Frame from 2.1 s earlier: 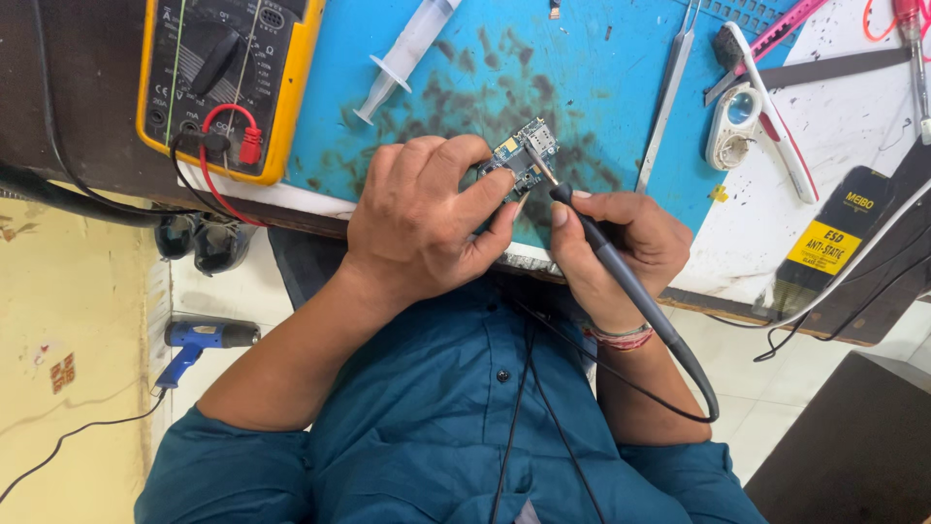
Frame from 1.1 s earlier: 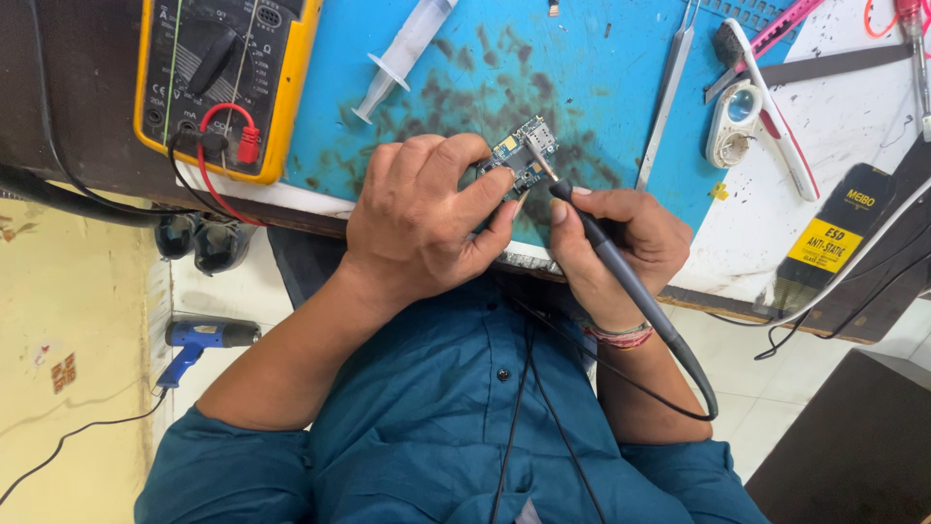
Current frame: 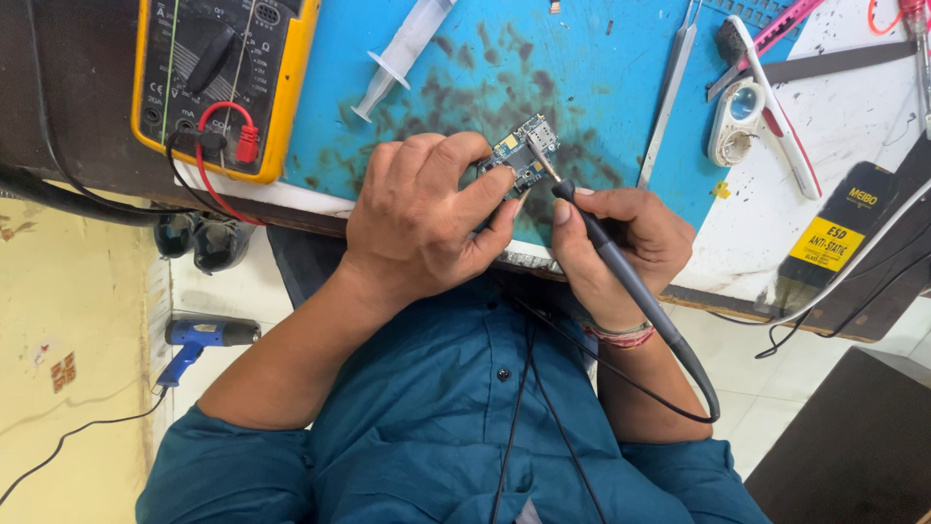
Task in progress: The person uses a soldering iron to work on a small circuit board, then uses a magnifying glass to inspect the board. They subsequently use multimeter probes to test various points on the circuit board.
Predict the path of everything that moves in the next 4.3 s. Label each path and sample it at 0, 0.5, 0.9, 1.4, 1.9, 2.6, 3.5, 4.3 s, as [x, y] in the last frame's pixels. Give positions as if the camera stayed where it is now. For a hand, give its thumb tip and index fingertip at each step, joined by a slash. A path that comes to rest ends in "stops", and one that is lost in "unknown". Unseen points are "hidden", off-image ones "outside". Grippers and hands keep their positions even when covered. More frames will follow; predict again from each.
left hand: [510, 205]/[508, 169] [510, 204]/[508, 168] [511, 203]/[507, 169] [510, 206]/[509, 170] [509, 205]/[506, 171] [494, 195]/[508, 161] stops

